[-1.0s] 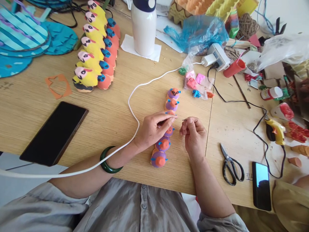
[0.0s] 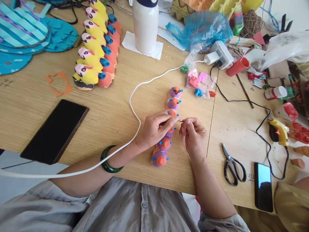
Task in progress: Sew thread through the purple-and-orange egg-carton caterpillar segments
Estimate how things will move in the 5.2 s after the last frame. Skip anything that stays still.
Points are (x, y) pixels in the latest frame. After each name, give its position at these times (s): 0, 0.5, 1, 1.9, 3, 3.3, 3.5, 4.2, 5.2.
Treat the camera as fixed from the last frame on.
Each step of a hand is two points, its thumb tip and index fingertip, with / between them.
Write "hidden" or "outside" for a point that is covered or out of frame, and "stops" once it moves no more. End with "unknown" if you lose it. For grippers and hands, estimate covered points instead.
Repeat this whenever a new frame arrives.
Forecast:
small piece of black clay: (181, 121) (180, 122) (179, 120) (179, 121) (178, 122) (179, 121) (178, 121) (178, 122) (175, 122)
right hand: (186, 119)/(184, 124) (181, 121)/(180, 123) (185, 119)/(178, 119) (180, 122)/(177, 119) (181, 120)/(178, 121) (179, 121)/(178, 121) (180, 121)/(178, 120) (179, 121)/(178, 123) (176, 125)/(175, 119)

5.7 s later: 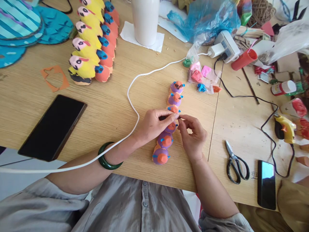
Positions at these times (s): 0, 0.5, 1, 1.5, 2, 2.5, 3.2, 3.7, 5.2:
small piece of black clay: (179, 117) (179, 117) (179, 117) (178, 117) (179, 117) (179, 118) (179, 118) (180, 117) (187, 110)
left hand: (181, 115)/(175, 124) (180, 116)/(178, 121) (179, 116)/(179, 120) (177, 117)/(179, 120) (177, 118)/(179, 119) (178, 118)/(179, 121) (178, 114)/(177, 122) (178, 116)/(178, 117) (175, 97)/(174, 101)
right hand: (179, 121)/(178, 117) (179, 120)/(178, 117) (179, 120)/(178, 117) (179, 120)/(178, 117) (180, 118)/(180, 118) (180, 117)/(179, 118) (181, 117)/(181, 119) (182, 116)/(180, 118) (191, 108)/(186, 111)

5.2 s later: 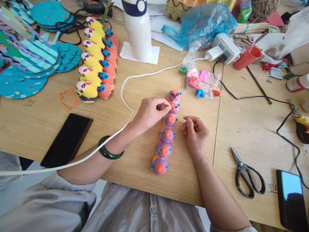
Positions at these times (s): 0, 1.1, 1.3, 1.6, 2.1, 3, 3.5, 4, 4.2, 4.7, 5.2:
small piece of black clay: (184, 119) (183, 119) (183, 119) (183, 119) (182, 119) hidden hidden (169, 130) (172, 131) (169, 127) (171, 129)
left hand: (170, 107)/(170, 110) (170, 103)/(170, 106) (168, 104)/(170, 106) (168, 111)/(172, 110) (167, 112)/(172, 105) (161, 118)/(167, 112) (160, 122)/(167, 114) (166, 128)/(171, 104) (165, 127)/(173, 113) (168, 128)/(171, 124) (169, 129)/(173, 125)
right hand: (187, 117)/(183, 120) (185, 118)/(181, 121) (185, 118)/(181, 120) (185, 117)/(181, 120) (185, 118)/(180, 120) (186, 118)/(184, 109) (187, 115)/(183, 107) (166, 129)/(168, 124) (170, 131)/(170, 127) (171, 131)/(170, 129) (172, 131)/(172, 129)

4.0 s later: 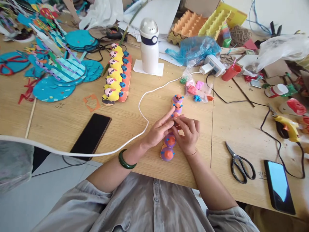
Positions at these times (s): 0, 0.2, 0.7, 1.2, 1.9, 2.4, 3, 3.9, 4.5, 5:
small piece of black clay: (176, 124) (178, 124) (176, 122) (177, 123) (175, 123) (176, 123) (167, 115) hidden hidden hidden
left hand: (175, 121)/(177, 105) (174, 120)/(179, 111) (175, 122)/(177, 120) (176, 122)/(179, 120) (176, 120)/(178, 122) (178, 122)/(178, 123) (168, 113)/(168, 110) (167, 113)/(167, 115) (170, 117)/(169, 115) (166, 115)/(166, 117)
right hand: (173, 124)/(175, 119) (177, 125)/(177, 121) (177, 125)/(177, 123) (178, 125)/(179, 123) (177, 126)/(176, 123) (177, 126)/(176, 124) (184, 120)/(183, 120) (194, 114)/(191, 120) (194, 115)/(190, 120) (191, 115)/(188, 121)

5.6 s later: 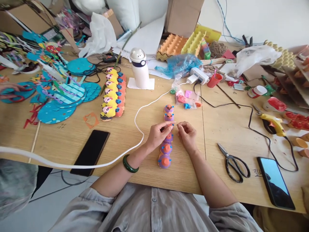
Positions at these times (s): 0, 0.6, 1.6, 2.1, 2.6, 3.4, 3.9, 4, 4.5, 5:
small piece of black clay: (175, 124) (175, 131) (175, 130) (174, 130) stops
left hand: (173, 127)/(176, 123) (175, 133)/(176, 132) (173, 131)/(175, 127) (173, 131)/(174, 130) (173, 131)/(174, 130) (172, 130)/(173, 129) (172, 130)/(173, 124) (171, 129)/(173, 126) stops
right hand: (178, 124)/(177, 129) (176, 129)/(177, 139) (177, 128)/(174, 136) (175, 128)/(174, 134) (175, 128)/(173, 133) (175, 129)/(174, 129) (175, 128)/(175, 131) (175, 127)/(175, 131) (173, 129)/(173, 131) (174, 128)/(173, 130)

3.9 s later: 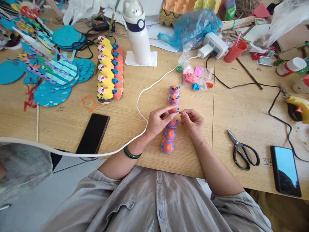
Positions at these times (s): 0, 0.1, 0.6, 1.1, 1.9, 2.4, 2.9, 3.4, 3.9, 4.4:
left hand: (177, 114)/(178, 107) (176, 114)/(179, 110) (177, 115)/(181, 112) (176, 113)/(178, 112) (177, 114)/(178, 113) (176, 114)/(177, 115) (177, 116)/(177, 116) stops

